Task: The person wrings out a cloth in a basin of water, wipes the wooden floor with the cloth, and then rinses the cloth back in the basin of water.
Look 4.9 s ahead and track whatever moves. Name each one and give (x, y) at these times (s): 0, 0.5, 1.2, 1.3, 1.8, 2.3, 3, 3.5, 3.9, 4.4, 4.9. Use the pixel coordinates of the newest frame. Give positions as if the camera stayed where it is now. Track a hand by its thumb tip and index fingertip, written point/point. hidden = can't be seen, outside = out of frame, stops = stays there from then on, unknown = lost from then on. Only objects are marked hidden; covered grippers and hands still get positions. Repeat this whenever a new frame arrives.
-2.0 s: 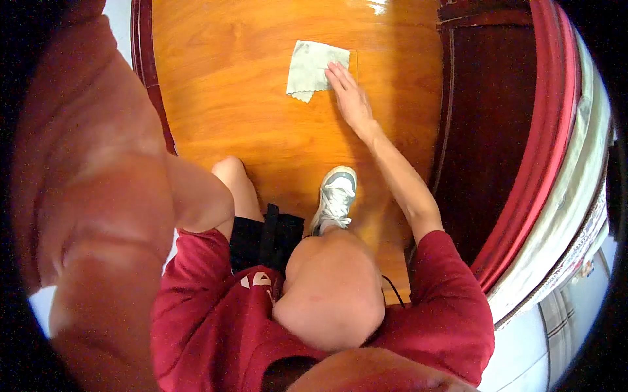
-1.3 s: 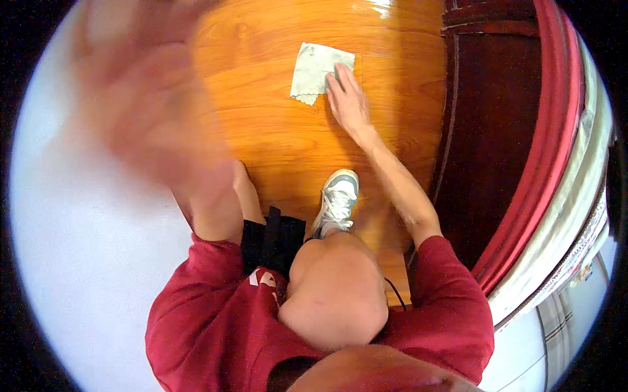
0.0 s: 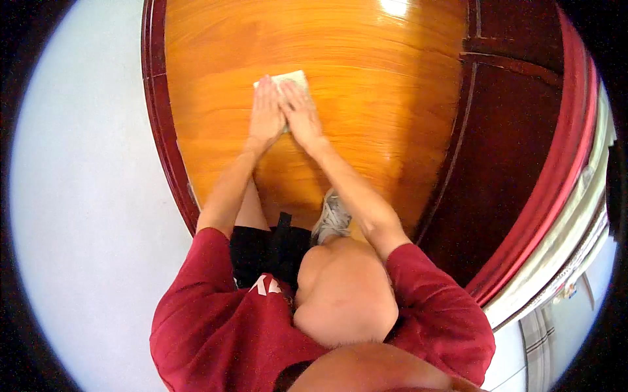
small pale green cloth: (283, 98) (328, 92) (199, 116) (202, 116) (195, 118) (195, 123) (183, 155) (159, 169) (169, 177) (172, 173) (177, 173)
left hand: (278, 104)/(271, 82) (316, 100)/(317, 77) (197, 128)/(184, 113) (200, 127)/(186, 113) (194, 128)/(181, 110) (190, 135)/(182, 113) (176, 168)/(170, 148) (161, 179)/(149, 165) (176, 185)/(162, 173) (176, 185)/(164, 170) (177, 186)/(168, 170)
right hand: (280, 107)/(278, 89) (323, 109)/(317, 93) (203, 130)/(190, 122) (203, 131)/(191, 123) (193, 132)/(184, 121) (194, 134)/(188, 124) (183, 172)/(174, 160) (160, 184)/(152, 177) (175, 187)/(165, 184) (172, 188)/(167, 179) (178, 186)/(172, 176)

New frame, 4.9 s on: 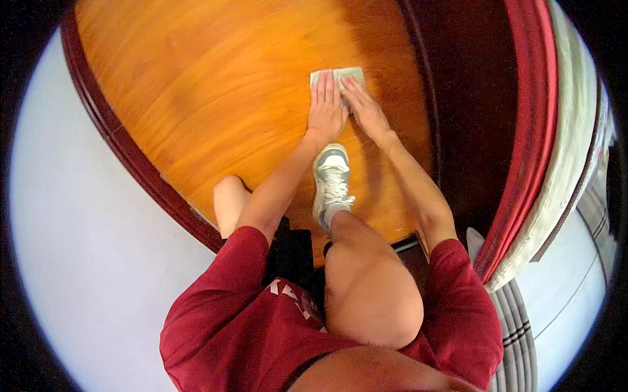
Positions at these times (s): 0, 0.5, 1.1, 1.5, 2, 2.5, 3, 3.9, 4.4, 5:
small pale green cloth: (339, 89) (237, 166) (148, 223) (152, 194) (193, 139) (195, 136) (246, 107) (251, 179) (243, 185) (276, 131)
left hand: (347, 106)/(334, 79) (241, 179)/(233, 160) (158, 226)/(141, 217) (164, 199)/(144, 188) (206, 147)/(182, 132) (206, 139)/(185, 129) (255, 117)/(237, 97) (264, 185)/(242, 173) (260, 191)/(234, 183) (287, 139)/(265, 121)
right hand: (352, 105)/(340, 89) (247, 176)/(237, 164) (157, 228)/(144, 223) (164, 197)/(149, 194) (213, 141)/(195, 138) (208, 139)/(195, 134) (262, 116)/(245, 106) (270, 184)/(253, 179) (267, 188)/(253, 182) (290, 142)/(277, 128)

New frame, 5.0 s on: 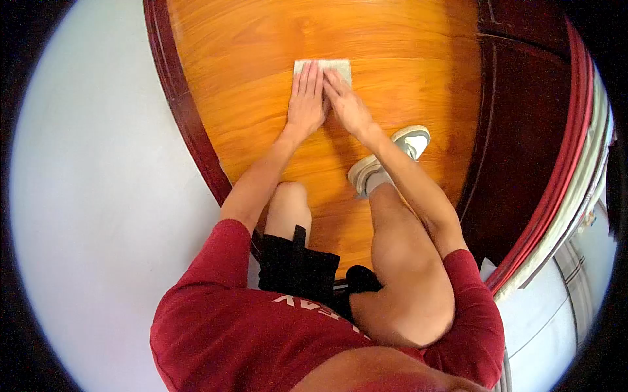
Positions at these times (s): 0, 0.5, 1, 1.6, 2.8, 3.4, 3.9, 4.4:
small pale green cloth: (323, 82) (345, 115) (375, 79) (402, 89) (400, 123) (489, 218) hidden hidden
left hand: (329, 95)/(317, 68) (349, 133)/(341, 108) (379, 96)/(372, 69) (402, 104)/(398, 81) (387, 129)/(389, 120) (481, 241)/(463, 227) unknown
right hand: (332, 99)/(324, 80) (360, 133)/(348, 114) (388, 98)/(379, 79) (408, 108)/(405, 88) (428, 158)/(427, 143) (467, 265)/(462, 261) (500, 336)/(491, 333) unknown

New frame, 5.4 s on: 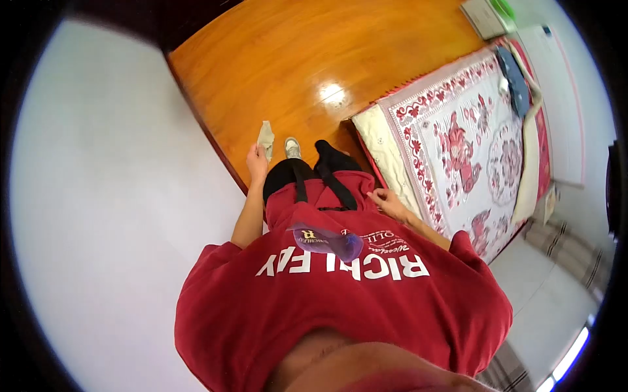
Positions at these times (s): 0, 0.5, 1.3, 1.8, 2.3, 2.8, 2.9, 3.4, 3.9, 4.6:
small pale green cloth: (266, 139) (320, 42) outside outside outside outside outside (502, 2) stops
left hand: (261, 146)/(262, 145) (315, 41)/(315, 45) outside outside outside outside outside outside/(498, 3) outside outside/(500, 1)
right hand: (369, 193)/(373, 204) (382, 105)/(380, 111) (422, 37)/(418, 41) (447, 25)/(445, 28) (483, 15)/(480, 16) outside outside (504, 2)/(503, 3) (503, 16)/(503, 17) (498, 5)/(502, 5)

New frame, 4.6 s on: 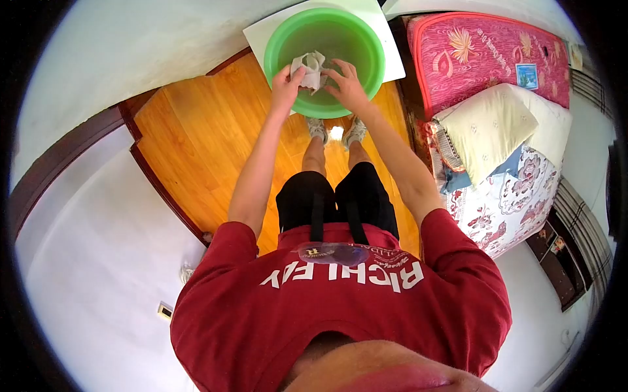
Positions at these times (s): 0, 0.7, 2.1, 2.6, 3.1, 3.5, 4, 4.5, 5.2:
small pale green cloth: (309, 71) (311, 59) (335, 71) (325, 61) (313, 65) (318, 61) (323, 49) (319, 70) (316, 62)
left hand: (303, 69)/(306, 68) (289, 57)/(292, 53) (321, 58)/(323, 64) (305, 52)/(296, 63) (301, 61)/(300, 70) (292, 52)/(292, 58) (298, 45)/(298, 54) (294, 69)/(301, 74) (304, 78)/(307, 81)
right hand: (329, 87)/(324, 69) (344, 66)/(346, 60) (350, 85)/(348, 68) (352, 66)/(349, 58) (327, 74)/(315, 83) (348, 50)/(351, 47) (363, 57)/(363, 55) (344, 70)/(345, 68) (326, 75)/(326, 73)

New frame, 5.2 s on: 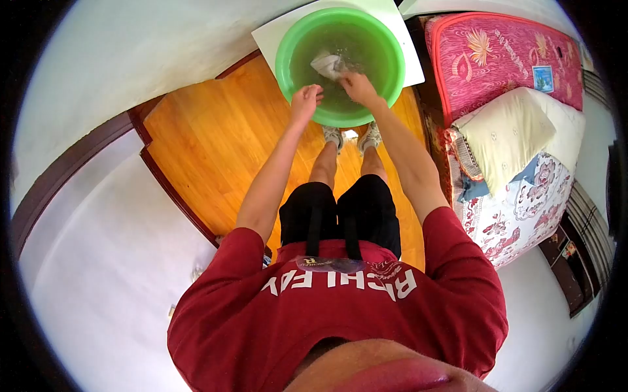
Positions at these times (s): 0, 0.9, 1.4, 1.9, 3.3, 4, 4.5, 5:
small pale green cloth: (328, 66) (336, 80) (324, 78) (338, 75) (329, 74) (337, 66) (338, 72) (337, 62)
left hand: (316, 84)/(320, 86) (321, 70)/(318, 71) (326, 84)/(320, 80) (332, 84)/(334, 92) (320, 88)/(313, 77) (332, 60)/(342, 66) (333, 59)/(335, 69) (316, 70)/(314, 66)
right hand: (339, 80)/(339, 78) (349, 75)/(356, 81) (333, 83)/(335, 83) (338, 91)/(340, 88) (343, 82)/(337, 66) (341, 61)/(346, 61) (341, 59)/(345, 64) (351, 72)/(348, 62)

